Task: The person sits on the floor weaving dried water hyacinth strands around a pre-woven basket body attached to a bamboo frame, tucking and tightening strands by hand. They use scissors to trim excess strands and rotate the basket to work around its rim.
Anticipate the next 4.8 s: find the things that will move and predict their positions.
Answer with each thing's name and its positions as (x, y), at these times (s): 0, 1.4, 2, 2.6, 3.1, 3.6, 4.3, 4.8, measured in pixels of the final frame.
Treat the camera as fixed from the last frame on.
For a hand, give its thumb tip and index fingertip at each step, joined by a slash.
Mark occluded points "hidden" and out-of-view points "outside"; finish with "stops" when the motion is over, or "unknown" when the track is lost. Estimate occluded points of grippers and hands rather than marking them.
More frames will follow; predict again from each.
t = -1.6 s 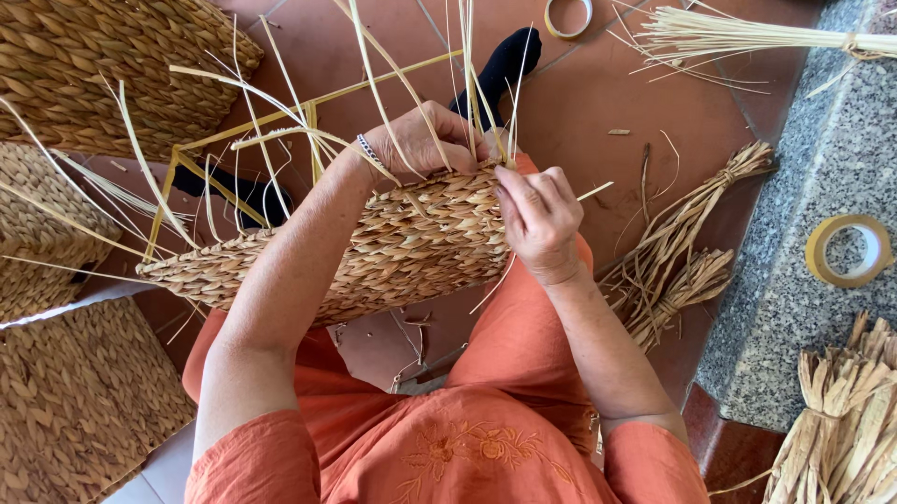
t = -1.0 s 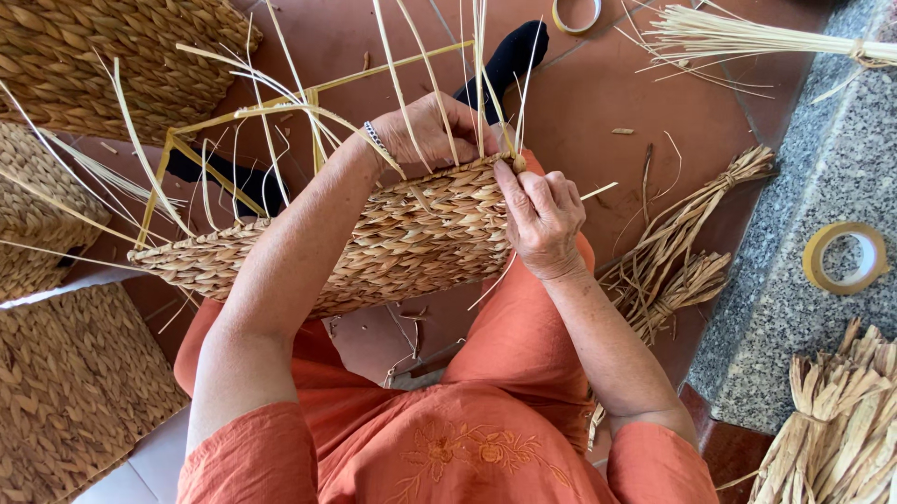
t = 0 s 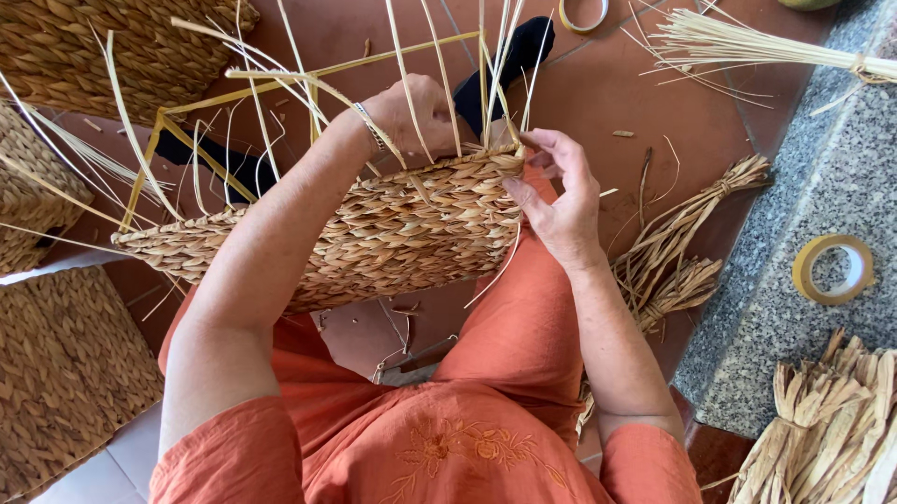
partly woven basket on yellow frame: (357, 235) (327, 207) (360, 223) (369, 212) (357, 226) stops
dark metal scissors: hidden hidden hidden (656, 233) (515, 201) (509, 203) (600, 169) (602, 138)
left hand: (464, 141)/(442, 136) (337, 268)/(339, 259) (433, 179)/(442, 171) (459, 158)/(471, 163) (444, 179)/(458, 188) (439, 185)/(453, 192) (457, 323)/(464, 289) (170, 255)/(172, 255)
right hand: (503, 180)/(535, 136) (550, 326)/(553, 327) (564, 326)/(571, 322) (670, 255)/(635, 214) (526, 203)/(491, 205) (507, 197)/(529, 223) (622, 186)/(571, 170) (581, 142)/(582, 126)

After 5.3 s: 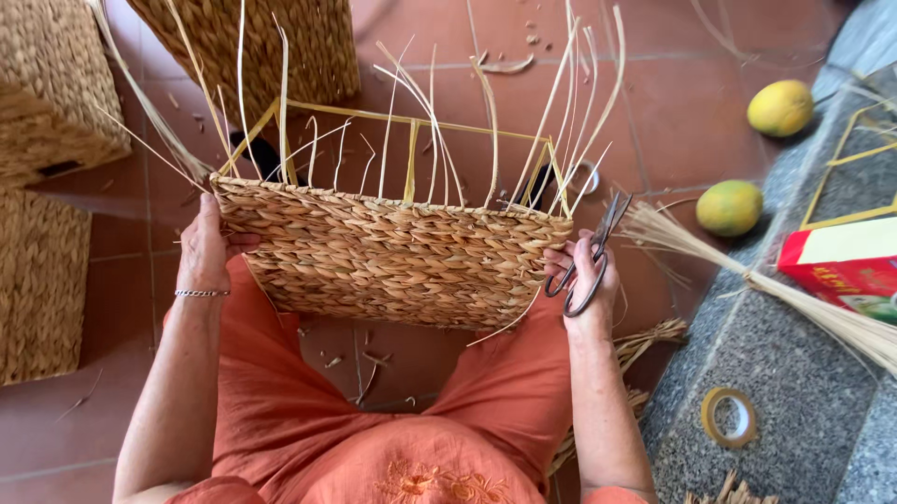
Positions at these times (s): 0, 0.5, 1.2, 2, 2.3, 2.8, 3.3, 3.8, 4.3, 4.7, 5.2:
partly woven basket on yellow frame: (395, 255) (398, 183) (382, 310) (384, 308) (372, 304) stops
dark metal scissors: (594, 249) (649, 222) (586, 357) (554, 469) (514, 442) (499, 444) (488, 438) (490, 457) (485, 450) (487, 442) (480, 459)
left hand: (203, 189)/(240, 198) (163, 161)/(199, 157) (203, 381)/(198, 339) (437, 429)/(451, 412) (465, 393)/(468, 371) (466, 379)/(459, 369) (460, 386)/(451, 376) (428, 355)/(446, 342) (447, 386)/(443, 377) (446, 388)/(441, 381) (432, 361)/(431, 366)
right hand: (587, 239)/(583, 232) (650, 205)/(644, 196) (554, 368)/(557, 335) (568, 487)/(523, 450) (542, 440)/(486, 442) (531, 426)/(468, 445) (521, 417)/(460, 442) (520, 438)/(461, 454) (520, 434)/(461, 461) (519, 417)/(456, 450) (504, 446)/(457, 465)

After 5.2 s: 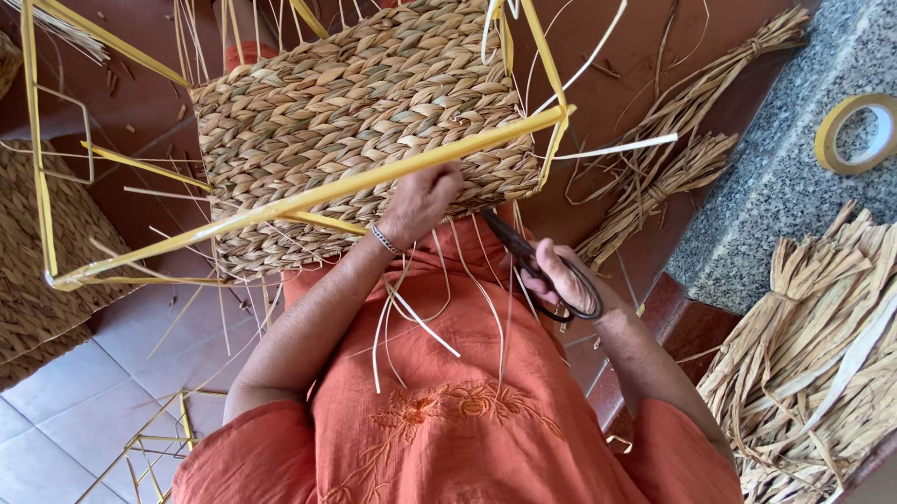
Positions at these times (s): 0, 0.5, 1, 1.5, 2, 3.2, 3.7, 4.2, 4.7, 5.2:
partly woven basket on yellow frame: (364, 137) (364, 138) (364, 133) (389, 118) (386, 110) (382, 126) (381, 115) (391, 109) stops
dark metal scissors: (530, 260) (609, 259) (589, 243) (590, 192) (564, 149) (517, 166) (463, 178) (461, 185) (456, 188) (447, 191)
left hand: (457, 176)/(459, 182) (459, 164)/(458, 172) (362, 294)/(359, 288) (118, 316)/(123, 326) (250, 250)/(243, 239) (260, 241)/(254, 236) (353, 228)/(350, 218) (411, 208)/(404, 201) (410, 201)/(407, 188) (367, 193)/(361, 191)
right hand: (550, 244)/(511, 269) (648, 261)/(571, 264) (570, 260)/(565, 231) (573, 215)/(574, 168) (551, 177)/(550, 133) (509, 190)/(491, 143) (485, 203)/(441, 167) (487, 203)/(435, 176) (483, 211)/(430, 176) (471, 216)/(431, 175)

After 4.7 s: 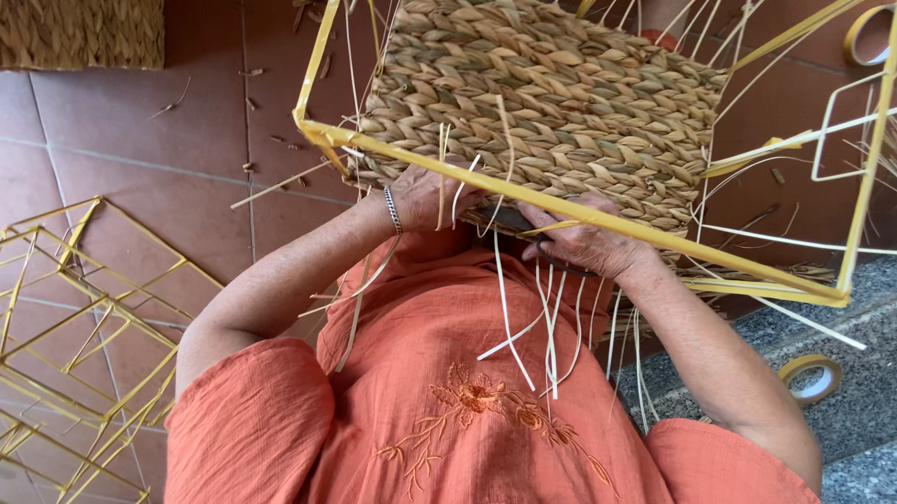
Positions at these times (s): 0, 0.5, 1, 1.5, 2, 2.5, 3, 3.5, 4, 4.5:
partly woven basket on yellow frame: (544, 119) (538, 121) (539, 124) (544, 123) (547, 128) (548, 126) (546, 125) (547, 123) (542, 123) (525, 122)
dark metal scissors: (530, 224) (526, 223) (549, 194) (547, 179) (530, 179) (519, 179) (504, 181) (494, 186) (597, 145) (635, 144)
left hand: (478, 199)/(483, 187) (452, 167)/(448, 160) (453, 188)/(450, 178) (452, 181)/(448, 170) (451, 193)/(445, 182) (441, 188)/(445, 178) (430, 174)/(434, 165) (425, 161)/(422, 154) (439, 168)/(435, 162) (524, 89)/(535, 89)
right hand: (533, 256)/(520, 199) (526, 256)/(525, 201) (544, 219)/(548, 180) (539, 221)/(547, 164) (519, 222)/(509, 171) (503, 223)/(490, 172) (495, 222)/(482, 173) (491, 217)/(488, 172) (568, 163)/(603, 116) (607, 146)/(649, 126)

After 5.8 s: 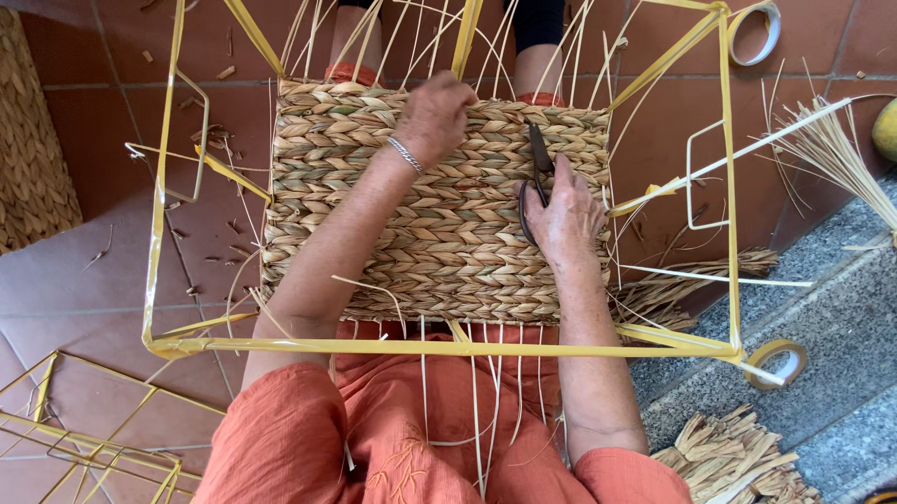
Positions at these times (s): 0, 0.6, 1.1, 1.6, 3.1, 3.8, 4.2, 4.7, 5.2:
partly woven basket on yellow frame: (437, 203) (436, 206) (434, 205) (430, 209) (448, 205) (448, 205) (448, 205) (444, 201) (467, 161)
dark metal scissors: (540, 171) (533, 170) (530, 168) (540, 164) (594, 387) hidden hidden hidden hidden
left hand: (465, 101)/(473, 101) (520, 119)/(519, 102) (517, 125)/(525, 110) (522, 106)/(531, 107) (442, 196)/(451, 184) (217, 298)/(225, 283) (268, 281)/(265, 259) (303, 234)/(250, 190) (233, 98)/(198, 61)
right hand: (524, 189)/(562, 153) (526, 187)/(537, 151) (530, 184)/(539, 156) (533, 179)/(544, 146) (561, 392)/(566, 346) (552, 296)/(571, 288) (570, 279)/(593, 257) (569, 268)/(596, 233) (731, 141)/(724, 132)

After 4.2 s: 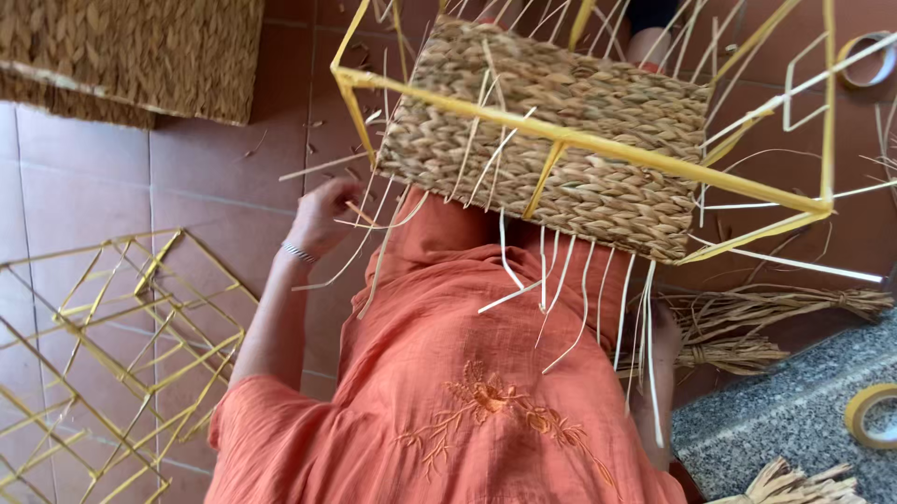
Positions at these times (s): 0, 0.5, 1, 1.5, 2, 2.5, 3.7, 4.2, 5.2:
partly woven basket on yellow frame: (547, 137) (535, 129) (571, 64) (596, 44) (586, 46) (607, 50) outside outside (540, 105)
left hand: (354, 210)/(358, 189) (399, 166)/(368, 120) (391, 12)/outside outside outside outside outside outside (417, 98)/(414, 89)
right hand: (637, 303)/(667, 287) (641, 265)/(677, 236) (847, 113)/(839, 116) (839, 99)/(887, 96) (610, 85)/(648, 6) (653, 85)/outside outside unknown

